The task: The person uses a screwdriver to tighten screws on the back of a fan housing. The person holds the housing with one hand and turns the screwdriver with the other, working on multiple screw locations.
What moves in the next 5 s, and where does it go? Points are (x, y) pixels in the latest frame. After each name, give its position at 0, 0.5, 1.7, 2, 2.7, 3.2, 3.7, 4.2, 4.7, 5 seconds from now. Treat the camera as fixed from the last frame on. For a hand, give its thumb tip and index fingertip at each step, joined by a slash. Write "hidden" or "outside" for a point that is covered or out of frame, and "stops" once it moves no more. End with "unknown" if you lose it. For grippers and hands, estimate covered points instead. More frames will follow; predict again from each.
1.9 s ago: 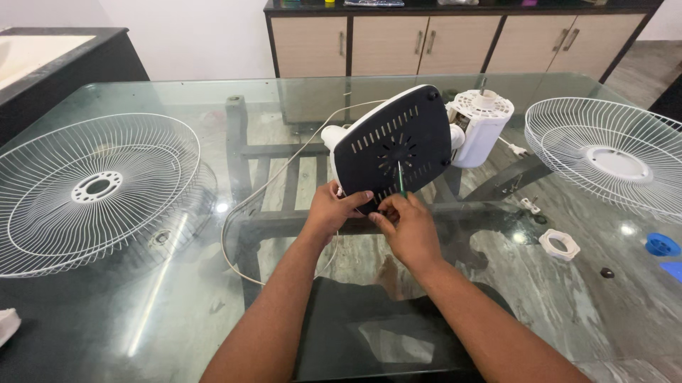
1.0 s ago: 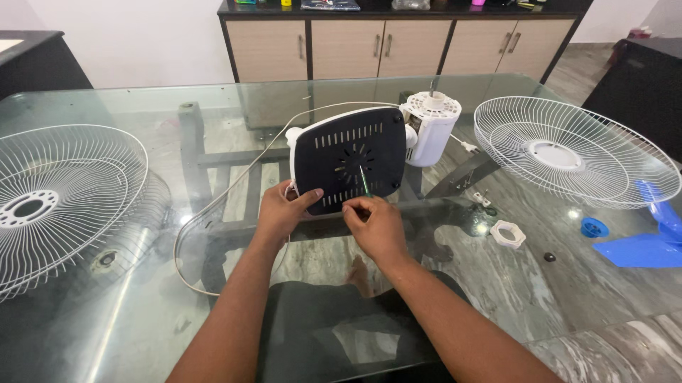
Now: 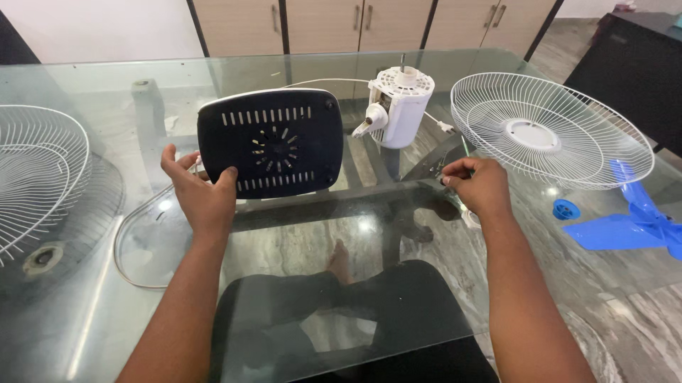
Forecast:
black and white fan base: (271, 144) (269, 148) (262, 147) (270, 147) (288, 149) (327, 148) (326, 154) (313, 157) (304, 161) (293, 159)
green-handled screwdriver: (467, 154) (466, 156) (354, 159) (353, 167) (365, 165) (408, 129) (406, 127) (393, 128) (408, 114) (323, 133)
left hand: (232, 172)/(173, 147) (229, 171)/(174, 148) (250, 157)/(252, 159) (187, 158)/(161, 137) (219, 151)/(198, 131) (255, 165)/(254, 196) (259, 180)/(254, 134) (277, 136)/(227, 64) (270, 133)/(253, 87) (257, 136)/(243, 101)
right hand: (447, 182)/(447, 172) (448, 181)/(446, 173) (324, 190)/(340, 164) (322, 181)/(337, 163) (341, 164)/(356, 138) (380, 131)/(396, 103) (376, 132)/(389, 102) (362, 138)/(376, 99) (397, 127)/(408, 74) (319, 134)/(311, 114)

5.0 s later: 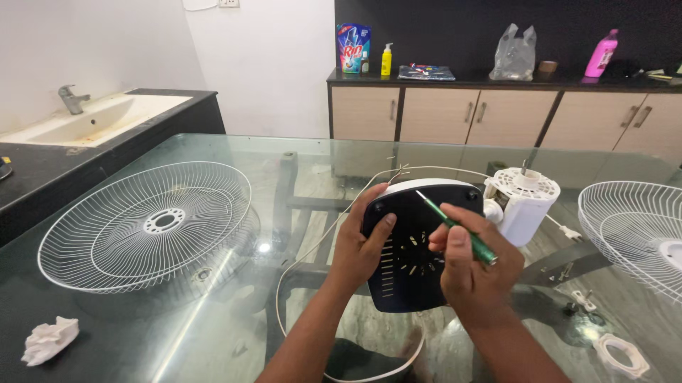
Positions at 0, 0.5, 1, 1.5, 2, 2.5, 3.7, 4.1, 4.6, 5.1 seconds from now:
green-handled screwdriver: (458, 229) (420, 248) (422, 245) (425, 244) (427, 243) (413, 252) (402, 248) (404, 250) (395, 243) (377, 234)
left hand: (391, 217)/(384, 188) (392, 221)/(382, 191) (391, 220)/(383, 192) (390, 222)/(385, 193) (392, 222)/(385, 193) (398, 233)/(386, 197) (389, 231)/(379, 196) (391, 231)/(380, 197) (387, 232)/(380, 196) (381, 236)/(380, 196)
right hand: (455, 230)/(448, 210) (416, 252)/(421, 237) (416, 252)/(421, 236) (420, 248)/(425, 234) (418, 240)/(423, 231) (403, 246)/(410, 243) (387, 248)/(397, 241) (387, 243)/(391, 243) (383, 244)/(393, 242) (383, 258)/(386, 239)

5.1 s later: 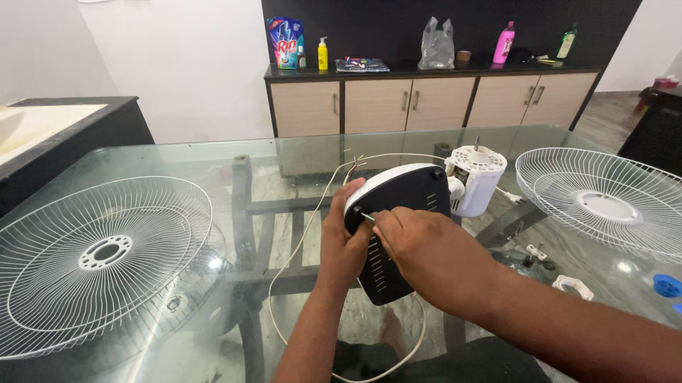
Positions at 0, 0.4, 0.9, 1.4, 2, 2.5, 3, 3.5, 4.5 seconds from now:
green-handled screwdriver: (372, 219) (378, 220) (394, 234) (398, 230) (391, 226) (396, 233) (394, 234) (395, 230) (403, 229)
right hand: (382, 242)/(381, 222) (385, 223)/(401, 226) (376, 227)/(385, 222) (381, 224)/(390, 232) (385, 219)/(398, 227) (384, 236)/(389, 223) (382, 235)/(395, 231) (380, 231)/(390, 205) (389, 220)/(404, 234)

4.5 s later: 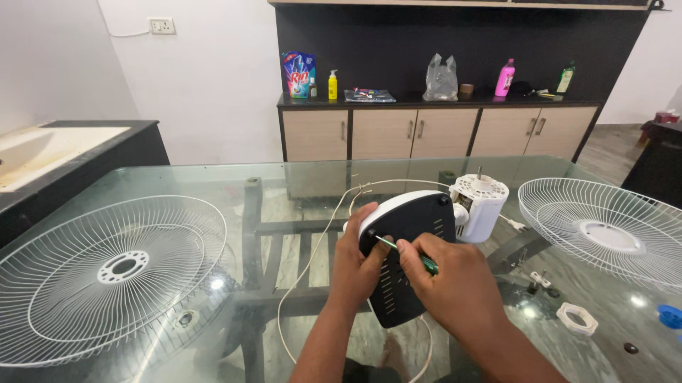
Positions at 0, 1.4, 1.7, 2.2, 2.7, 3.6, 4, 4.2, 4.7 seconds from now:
right hand: (399, 246)/(414, 260) (391, 257)/(406, 248) (404, 246)/(414, 259) (397, 265)/(405, 254) (402, 255)/(417, 255) (403, 266)/(401, 255) (406, 260)/(413, 248) (403, 263)/(409, 251) (404, 265)/(409, 253)

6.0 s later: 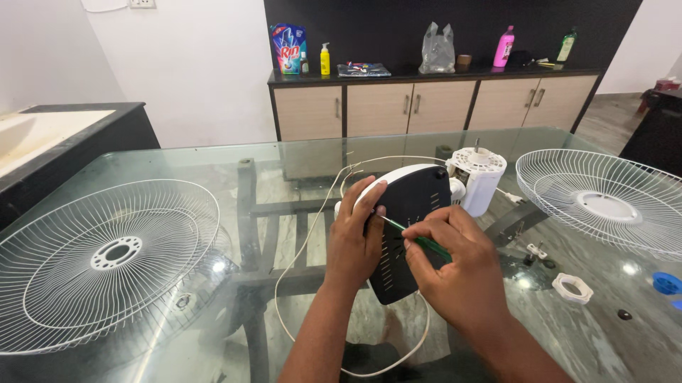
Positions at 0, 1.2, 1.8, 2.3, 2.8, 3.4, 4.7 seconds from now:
green-handled screwdriver: (419, 237) (458, 252) (480, 251) (525, 296) (541, 301) (613, 295) (582, 264)
small black rubber foot with screw: hidden (370, 216) (456, 261) (491, 283) (521, 302) (573, 288) hidden
left hand: (382, 207)/(383, 180) (391, 213)/(376, 208) (478, 275)/(448, 258) (490, 306)/(479, 297) (514, 302)/(525, 294) (560, 288)/(556, 279) (455, 191)/(442, 161)
right hand: (410, 246)/(410, 234) (449, 253)/(450, 235) (487, 270)/(467, 260) (496, 301)/(498, 286) (523, 304)/(521, 297) (585, 291)/(584, 281) (556, 263)/(558, 254)

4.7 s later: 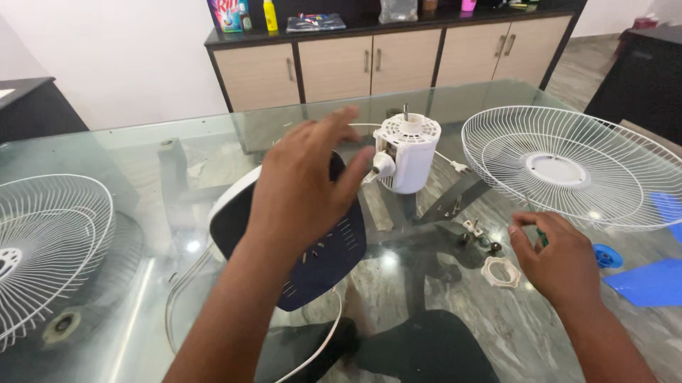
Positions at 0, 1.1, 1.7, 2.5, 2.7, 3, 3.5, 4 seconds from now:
black and white fan base: (304, 243) (287, 219) (279, 222) (281, 226) (276, 227) (274, 227) (298, 233) (311, 219)
green-handled screwdriver: (540, 233) (364, 143) (350, 154) (350, 157) (348, 154) (325, 159) (293, 204) (291, 247)
left hand: (369, 158)/(356, 118) (304, 142)/(296, 140) (290, 144)/(295, 146) (290, 143)/(298, 150) (284, 143)/(293, 155) (270, 165)/(272, 151) (269, 217)/(271, 189) (266, 221)/(272, 193)
right hand: (513, 231)/(517, 221) (347, 151)/(358, 134) (345, 170)/(346, 149) (329, 161)/(343, 153) (330, 160)/(344, 145) (310, 170)/(323, 150) (279, 218)/(289, 193) (272, 239)/(285, 235)

